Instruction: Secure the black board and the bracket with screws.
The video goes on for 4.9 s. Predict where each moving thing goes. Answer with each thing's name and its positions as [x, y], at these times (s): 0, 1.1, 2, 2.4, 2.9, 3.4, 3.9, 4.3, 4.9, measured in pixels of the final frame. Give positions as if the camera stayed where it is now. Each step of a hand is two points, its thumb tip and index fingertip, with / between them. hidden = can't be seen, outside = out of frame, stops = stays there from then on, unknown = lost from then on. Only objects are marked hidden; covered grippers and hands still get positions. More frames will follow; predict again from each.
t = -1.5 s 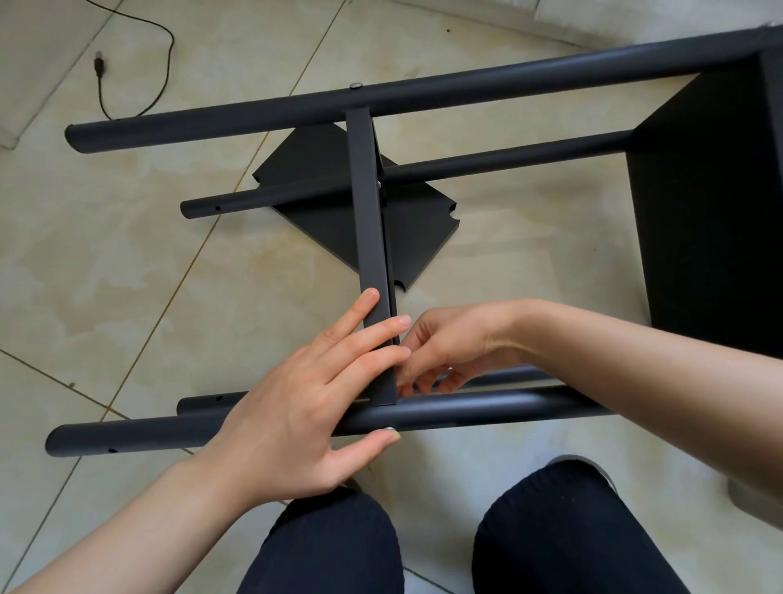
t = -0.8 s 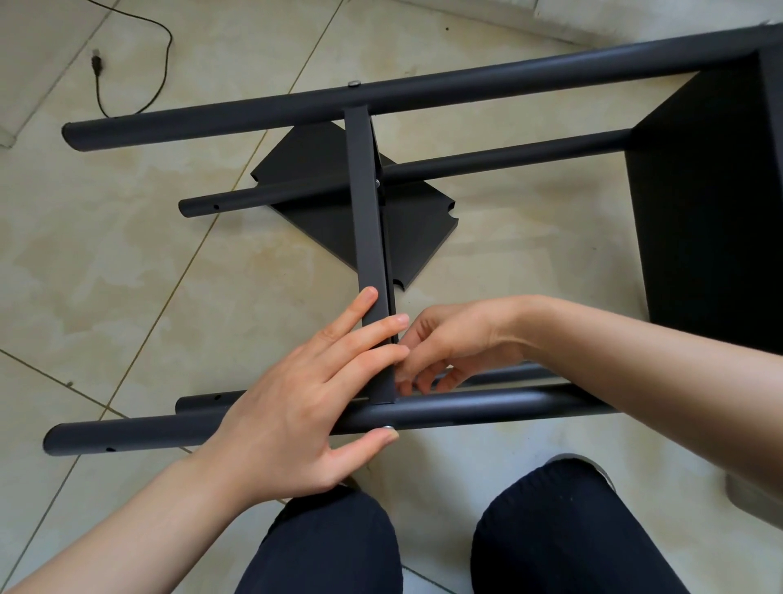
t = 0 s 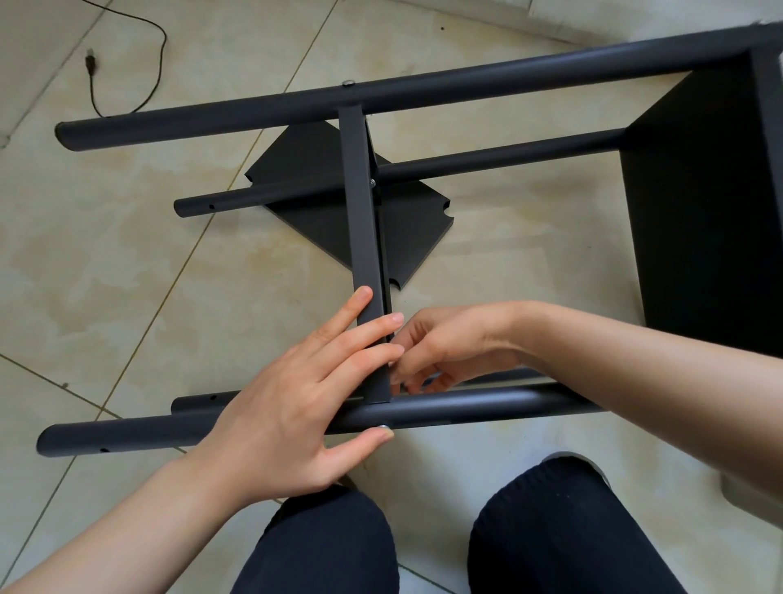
black metal shelf frame: [369, 250] [372, 242] [385, 227] [387, 213] [421, 152] [607, 88] [711, 136] [638, 226] [660, 150]
left hand: [390, 425]/[397, 350] [390, 423]/[398, 343] [268, 406]/[286, 398] [257, 380]/[253, 363] [176, 245]/[95, 143] unknown
right hand: [387, 385]/[391, 392] [391, 378]/[399, 396] [416, 380]/[408, 372] [424, 379]/[414, 368] [522, 400]/[491, 336] unknown

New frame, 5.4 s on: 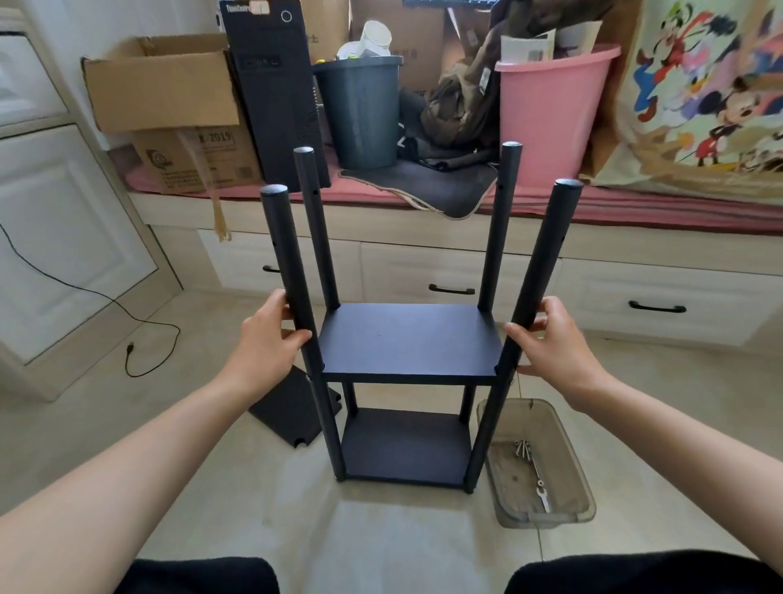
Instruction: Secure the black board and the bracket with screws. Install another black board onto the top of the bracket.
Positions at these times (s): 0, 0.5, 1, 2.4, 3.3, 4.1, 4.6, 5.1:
black board with notched corners: [291, 404] [291, 404] [291, 404] [273, 397] [228, 408] [100, 378] [207, 334] [377, 153]
left hand: [306, 331]/[305, 302] [309, 334]/[305, 309] [253, 369]/[253, 354] [271, 441]/[263, 436] [227, 442]/[236, 439] [28, 396]/[44, 394] [23, 344]/[81, 357] [133, 155]/[157, 217]
right hand: [508, 322]/[520, 313] [517, 338]/[519, 337] [433, 400]/[439, 410] [322, 411]/[344, 402] [260, 430]/[277, 418] [215, 361]/[242, 331] [401, 256]/[396, 272] [554, 107]/[549, 146]

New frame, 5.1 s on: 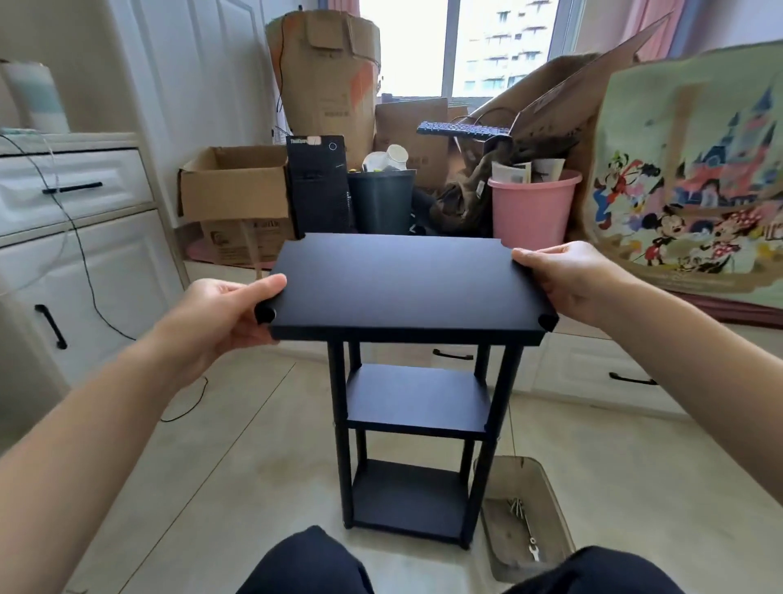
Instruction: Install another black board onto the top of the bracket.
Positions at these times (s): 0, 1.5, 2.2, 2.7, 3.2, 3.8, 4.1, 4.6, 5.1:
black board with notched corners: [410, 284] [428, 271] [427, 274] [430, 270] [429, 268] [429, 263] [434, 265] [428, 269] [423, 276]
left hand: [286, 282]/[285, 310] [345, 258]/[349, 271] [346, 258]/[347, 275] [351, 254]/[349, 270] [350, 263]/[352, 275] [344, 248]/[346, 261] [352, 256]/[353, 270] [345, 260]/[346, 275] [354, 261]/[356, 276]
right hand: [509, 253]/[509, 272] [499, 265]/[499, 267] [502, 264]/[504, 268] [504, 256]/[502, 258] [506, 254]/[502, 255] [504, 251]/[501, 256] [510, 246]/[504, 243] [502, 248]/[497, 246] [501, 254]/[500, 255]

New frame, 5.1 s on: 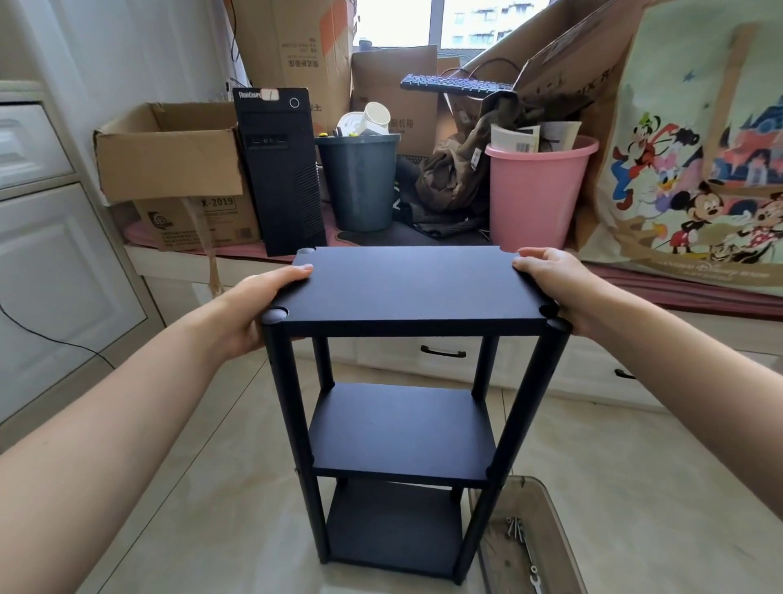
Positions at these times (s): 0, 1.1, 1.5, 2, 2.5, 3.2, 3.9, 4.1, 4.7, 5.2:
black board with notched corners: [409, 285] [410, 297] [409, 299] [409, 307] [408, 304] [407, 321] [404, 324] [404, 318] [404, 323] [403, 326]
left hand: [313, 268]/[318, 287] [320, 264]/[311, 281] [319, 265]/[309, 284] [321, 273]/[311, 291] [319, 268]/[307, 287] [322, 282]/[312, 305] [320, 286]/[311, 310] [320, 279]/[310, 302] [319, 283]/[308, 307] [310, 291]/[306, 312]
right hand: [514, 256]/[512, 255] [516, 276]/[505, 274] [513, 279]/[505, 293] [508, 289]/[497, 300] [512, 289]/[504, 288] [507, 306]/[490, 303] [506, 305]/[494, 306] [507, 299]/[502, 304] [506, 305]/[492, 305] [501, 296]/[486, 302]

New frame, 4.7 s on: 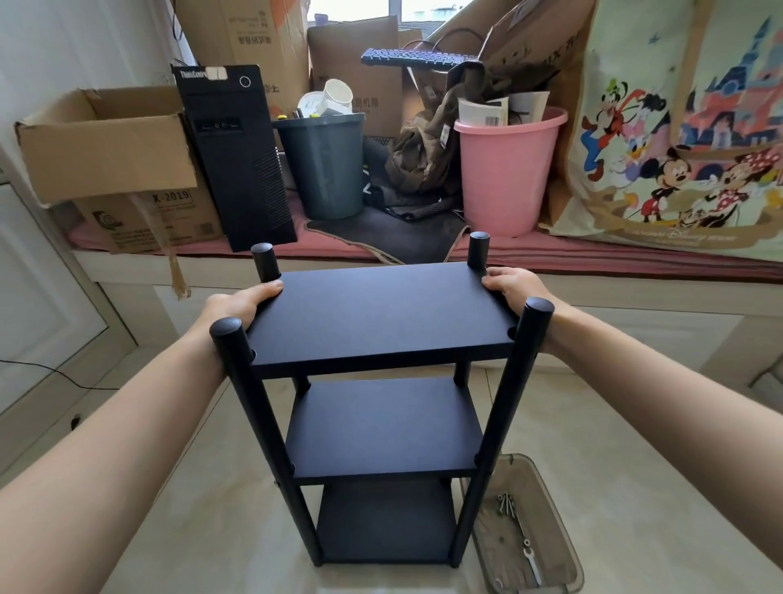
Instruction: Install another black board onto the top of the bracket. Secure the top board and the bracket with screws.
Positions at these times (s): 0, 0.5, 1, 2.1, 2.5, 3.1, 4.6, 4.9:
black metal shelf frame: [383, 426] [381, 432] [342, 423] [303, 490] [369, 463] [418, 454] stops
black board with notched corners: [379, 314] [378, 318] [327, 307] [300, 326] [345, 310] [381, 306] [421, 334] [431, 342]
translucent gray plastic box: [520, 524] [520, 524] [520, 524] [520, 524] [520, 524] [520, 524] [514, 536] [505, 561]
left hand: [284, 278]/[274, 304] [275, 288]/[272, 310] [215, 309]/[215, 332] [254, 362]/[268, 353] [345, 369]/[344, 345] [452, 373]/[448, 352] [481, 372]/[485, 360] [486, 381]/[497, 375]
right hand: [485, 287]/[470, 288] [479, 278]/[463, 285] [505, 321]/[491, 320] [325, 393]/[322, 353] [424, 364]/[410, 351] [474, 346]/[465, 333] [476, 566]/[478, 551] [476, 580]/[470, 571]

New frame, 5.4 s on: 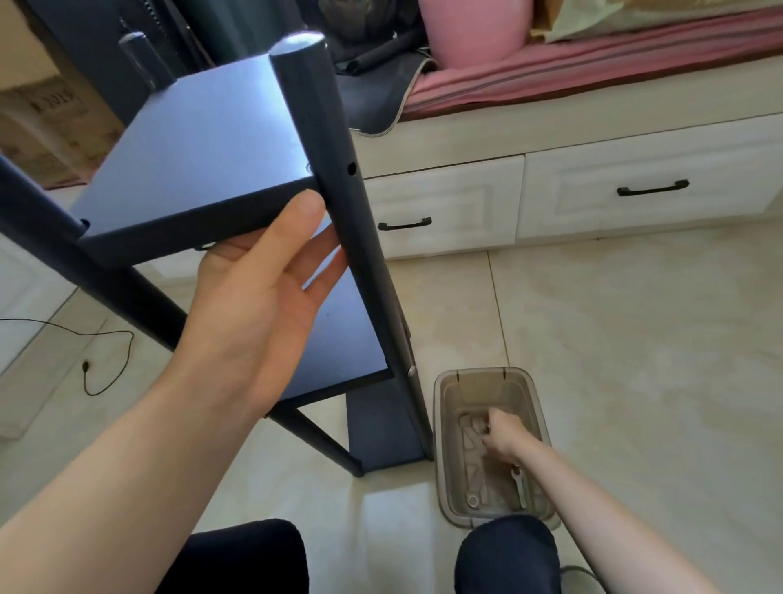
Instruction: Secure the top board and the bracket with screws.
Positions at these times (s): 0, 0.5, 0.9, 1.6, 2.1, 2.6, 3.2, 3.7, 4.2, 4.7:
black board with notched corners: [202, 153] [211, 157] [208, 153] [166, 136] [157, 132] [165, 134] [158, 136] stops
silver screw: hidden hidden hidden [408, 273] [351, 212] [351, 205] [345, 204] [329, 204] stops
left hand: [315, 207]/[330, 195] [316, 209]/[331, 190] [320, 213]/[333, 204] [297, 223]/[308, 197] [294, 209]/[297, 195] [299, 215]/[300, 194] [295, 219]/[298, 196] [298, 219]/[297, 197] [294, 213]/[296, 194] [294, 211]/[295, 189]
right hand: [488, 431]/[490, 417] [496, 431]/[486, 430] [483, 430]/[474, 431] [430, 267]/[417, 268] [395, 220]/[369, 213] [398, 218]/[367, 206] [379, 207]/[351, 198] [354, 219]/[327, 204] [333, 209]/[340, 206] [347, 205]/[317, 199]

